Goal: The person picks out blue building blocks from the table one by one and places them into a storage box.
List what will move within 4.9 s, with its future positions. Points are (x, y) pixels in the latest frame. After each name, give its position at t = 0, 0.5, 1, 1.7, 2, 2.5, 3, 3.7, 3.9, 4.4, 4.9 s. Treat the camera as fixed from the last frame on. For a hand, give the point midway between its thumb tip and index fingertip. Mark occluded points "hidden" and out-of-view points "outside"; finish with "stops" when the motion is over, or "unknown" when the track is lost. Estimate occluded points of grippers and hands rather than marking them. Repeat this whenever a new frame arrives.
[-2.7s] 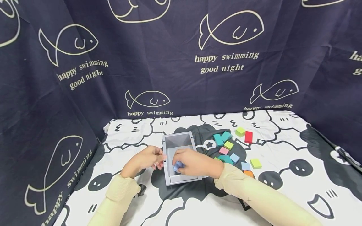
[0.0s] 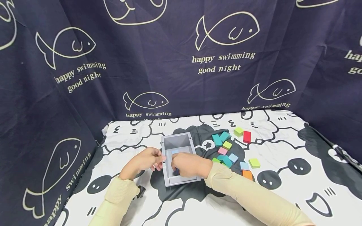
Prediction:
right hand: (182, 172) (182, 171) (179, 170) (175, 170) (176, 165) (189, 160) (207, 151) (226, 148) (231, 150) (233, 158) (234, 159)

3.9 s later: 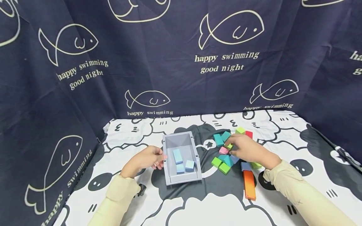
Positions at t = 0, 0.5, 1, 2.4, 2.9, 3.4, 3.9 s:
light blue cube block: (235, 159) (235, 159) (234, 157) (233, 155) (234, 152) (232, 148) (223, 140)
right hand: (232, 150) (235, 158) (235, 159) (236, 158) (235, 155) (234, 149) (224, 141)

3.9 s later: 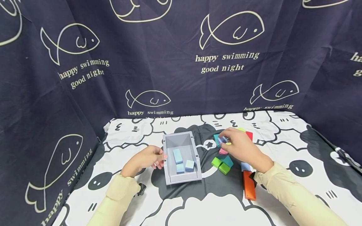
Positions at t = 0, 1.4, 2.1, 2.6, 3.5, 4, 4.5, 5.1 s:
light blue cube block: (223, 140) (195, 141) (183, 147) (180, 151) hidden hidden hidden hidden
right hand: (224, 141) (196, 141) (183, 149) (182, 150) (185, 157) stops

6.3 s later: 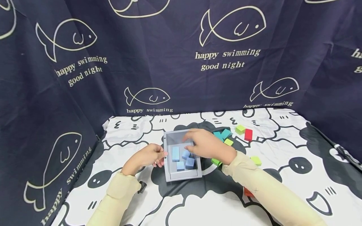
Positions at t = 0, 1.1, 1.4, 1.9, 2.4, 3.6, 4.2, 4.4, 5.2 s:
light blue cube block: (245, 164) (245, 164) (245, 164) (245, 164) (243, 163) (243, 162) (243, 162) (243, 162) (240, 159)
right hand: (187, 146) (228, 141) (234, 144) (239, 157) (243, 164) (244, 165) (244, 165) (244, 165) (239, 161)

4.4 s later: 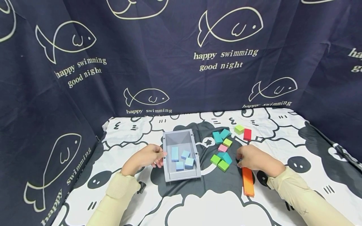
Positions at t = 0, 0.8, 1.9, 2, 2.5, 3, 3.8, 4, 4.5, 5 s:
light blue cube block: (242, 161) (238, 158) (219, 152) (215, 151) (196, 154) (186, 156) (176, 164) (175, 165) (172, 164) (171, 165)
right hand: (243, 164) (238, 161) (217, 154) (214, 154) (196, 156) (187, 158) (178, 167) (178, 167) (174, 169) (173, 170)

